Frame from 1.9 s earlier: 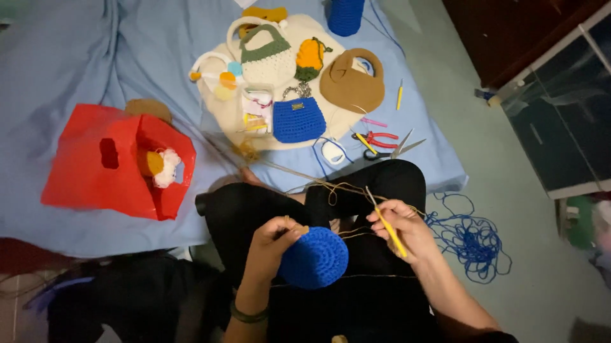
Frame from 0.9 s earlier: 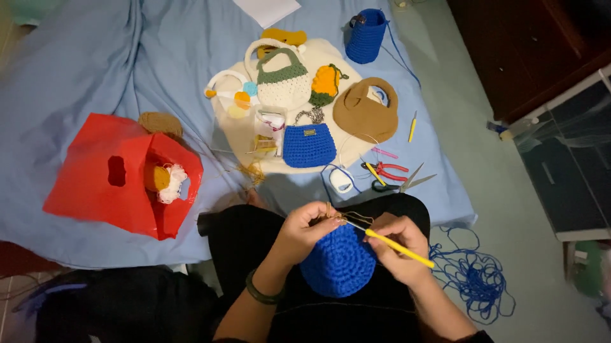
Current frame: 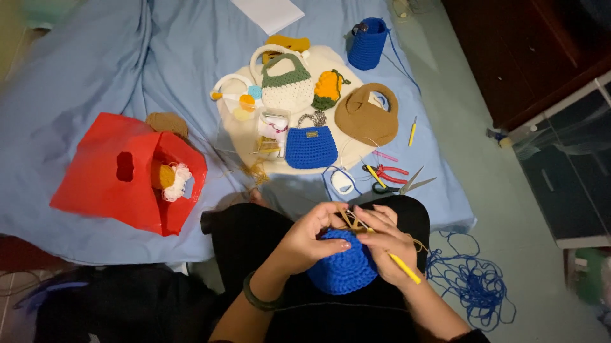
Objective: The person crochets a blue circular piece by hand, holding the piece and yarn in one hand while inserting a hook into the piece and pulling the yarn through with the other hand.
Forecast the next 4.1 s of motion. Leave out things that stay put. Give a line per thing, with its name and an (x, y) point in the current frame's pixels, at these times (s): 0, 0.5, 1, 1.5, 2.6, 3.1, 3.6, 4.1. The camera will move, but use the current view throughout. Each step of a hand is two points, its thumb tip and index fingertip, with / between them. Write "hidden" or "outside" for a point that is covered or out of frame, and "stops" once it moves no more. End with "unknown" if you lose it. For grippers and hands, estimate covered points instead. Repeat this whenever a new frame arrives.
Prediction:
blue circular crochet piece: (343, 264) (346, 266) (343, 260) (345, 263) (334, 248) (333, 241) (347, 263) (342, 276)
yellow-handled crochet hook: (389, 252) (398, 247) (392, 247) (394, 234) (405, 257) (389, 272) (379, 271) (406, 266)
tan yarn: (347, 218) (337, 207) (338, 207) (337, 207) (331, 214) (339, 221) stops
left hand: (343, 248)/(349, 208) (346, 246)/(332, 186) (345, 235)/(331, 184) (345, 237)/(335, 182) (336, 241)/(324, 193) (340, 239)/(330, 214) (349, 254)/(319, 199) (337, 256)/(340, 195)
right hand: (362, 243)/(355, 243) (372, 244)/(365, 236) (371, 241)/(366, 243) (388, 236)/(384, 236) (373, 262)/(372, 259) (354, 264)/(359, 257) (353, 260)/(357, 256) (381, 284)/(373, 263)

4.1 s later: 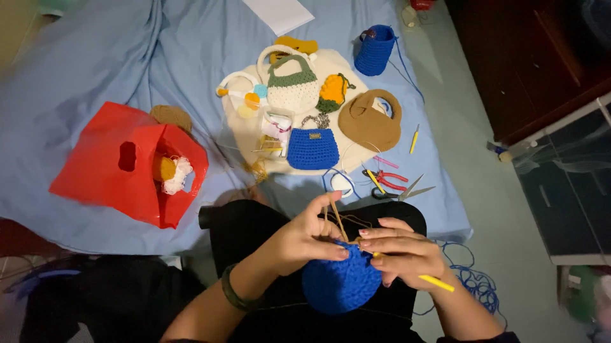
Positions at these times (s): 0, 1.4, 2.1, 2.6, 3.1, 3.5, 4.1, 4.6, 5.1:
blue circular crochet piece: (342, 277) (345, 292) (351, 268) (341, 278) (320, 284) (325, 280) (323, 267) (337, 260) (336, 252)
yellow-handled crochet hook: (406, 270) (412, 271) (399, 276) (423, 251) (417, 255) (409, 234) (407, 228) (394, 224) (394, 228)
tan yarn: (339, 220) (353, 225) (361, 221) (359, 223) (358, 238) (357, 238) (354, 229) (357, 215) (355, 208)
left hand: (338, 257)/(343, 197) (340, 258)/(366, 213) (363, 262)/(373, 205) (348, 254)/(372, 203) (335, 264)/(372, 224) (338, 265)/(371, 223) (335, 255)/(364, 216) (346, 244)/(367, 203) (349, 231)/(360, 191)
right hand: (380, 287)/(374, 266) (378, 278)/(374, 266) (376, 269)/(376, 266) (400, 255)/(401, 259) (402, 265)/(400, 271) (398, 245)/(388, 244) (397, 232)/(391, 228) (381, 229)/(378, 221) (377, 230)/(372, 223)

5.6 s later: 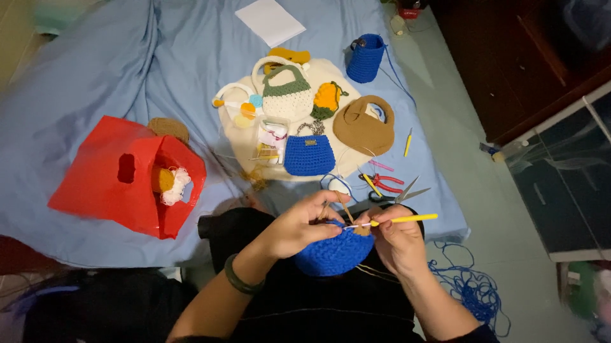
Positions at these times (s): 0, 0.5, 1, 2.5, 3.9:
blue circular crochet piece: (334, 251) (326, 273) (323, 267) (344, 258) (347, 254)
yellow-handled crochet hook: (391, 221) (395, 219) (400, 251) (411, 247) (409, 228)
tan yarn: (347, 212) (349, 229) (348, 226) (352, 227) (354, 230)
left hand: (338, 233)/(342, 201) (337, 248)/(349, 217) (333, 245)/(348, 215) (335, 245)/(353, 214) (344, 251)/(355, 216)
right hand: (385, 221)/(377, 221) (384, 229)/(377, 231) (373, 251)/(368, 250) (385, 244)/(382, 236) (390, 228)/(385, 225)

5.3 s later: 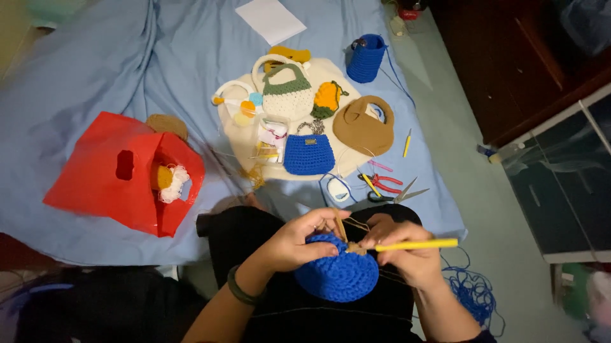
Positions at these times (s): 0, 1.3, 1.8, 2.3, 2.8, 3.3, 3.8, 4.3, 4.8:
blue circular crochet piece: (337, 270) (344, 276) (347, 256) (414, 266) (412, 273) (396, 274) (365, 278) (366, 286) (349, 263)
yellow-handled crochet hook: (406, 246) (403, 277) (402, 238) (390, 204) (392, 208) (399, 214) (394, 223) (386, 231) (404, 248)
tan yarn: (341, 229) (358, 237) (352, 217) (377, 226) (378, 233) (359, 226) (349, 224) (344, 234) (352, 232)
left hand: (331, 253)/(340, 228) (348, 263)/(364, 223) (348, 241)/(354, 204) (369, 263)/(373, 222) (359, 259)/(379, 228) (355, 274)/(350, 211) (353, 258)/(349, 208) (337, 268)/(343, 218) (356, 261)/(350, 214)
right hand: (379, 256)/(383, 245) (378, 276)/(371, 277) (388, 241)/(382, 233) (380, 227)/(374, 216) (402, 221)/(393, 223) (397, 222)/(388, 226) (377, 232)/(373, 231) (365, 245)/(362, 241) (373, 246)/(368, 245)

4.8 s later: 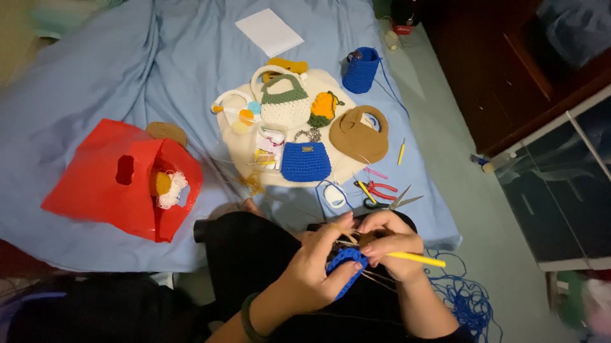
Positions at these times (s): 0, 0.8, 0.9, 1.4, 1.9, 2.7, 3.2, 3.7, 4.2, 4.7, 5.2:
blue circular crochet piece: (347, 270) (355, 255) (353, 257) (335, 283) (321, 285) (324, 272) (339, 261) (342, 263) (341, 265) (335, 264) (340, 253)
yellow-handled crochet hook: (399, 254) (373, 269) (376, 269) (392, 253) (396, 256) (382, 238) (389, 236) (390, 232) (402, 230) (408, 245) (391, 285)
tan yarn: (349, 238) (347, 233) (348, 232) (343, 227) (343, 235) (347, 227) (351, 215) (350, 219) (351, 232) (347, 231) (347, 226)
left hand: (353, 266)/(348, 221) (351, 260)/(335, 211) (352, 259)/(336, 209) (334, 260)/(349, 212) (328, 258)/(348, 217) (338, 252)/(350, 217) (346, 243)/(355, 207) (345, 241)/(355, 208) (344, 245)/(350, 222) (337, 244)/(345, 219) (343, 244)/(341, 211)
right hand: (370, 253)/(365, 252) (362, 273)/(363, 267) (365, 274)/(362, 271) (392, 263)/(387, 257) (401, 267)/(392, 263) (384, 240)/(377, 232) (375, 240)/(375, 230) (380, 235)/(379, 226) (389, 237)/(387, 231) (380, 249)/(379, 243) (362, 251)/(368, 253)

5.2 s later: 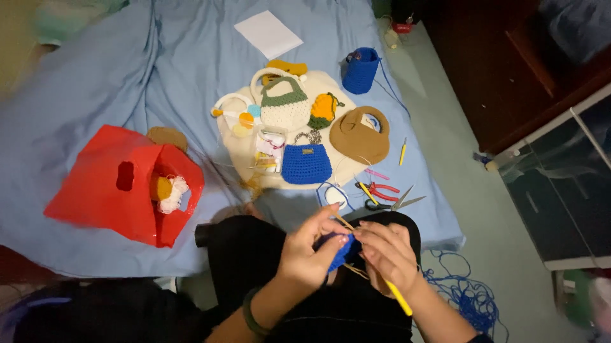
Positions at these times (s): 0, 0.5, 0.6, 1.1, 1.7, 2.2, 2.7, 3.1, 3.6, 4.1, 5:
blue circular crochet piece: (337, 251) (345, 278) (341, 279) (347, 256) (338, 269) (343, 258) (318, 280) (332, 265) (354, 231) (354, 236) (343, 269)
yellow-handled crochet hook: (390, 283) (398, 282) (401, 278) (412, 238) (409, 246) (406, 233) (396, 269) (406, 237) (401, 275) (394, 280) (406, 244)
tan yarn: (345, 223) (342, 230) (339, 228) (346, 224) (340, 223) (340, 221) (336, 231) (343, 224) (348, 235) (348, 243) (340, 224)
left hand: (341, 242)/(338, 208) (341, 256)/(347, 215) (339, 255)/(345, 214) (338, 243)/(343, 204) (330, 241)/(340, 207) (332, 237)/(339, 204) (324, 242)/(343, 219) (329, 240)/(345, 208) (343, 242)/(338, 214) (341, 254)/(339, 222) (329, 246)/(343, 206)
right hand: (360, 249)/(366, 251) (365, 266)/(366, 264) (366, 267)/(363, 262) (389, 236)/(390, 230) (386, 248)/(383, 244) (382, 236)/(384, 228) (365, 269)/(365, 265) (381, 240)/(383, 230) (376, 262)/(388, 258) (373, 269)/(389, 267) (391, 247)/(397, 244)

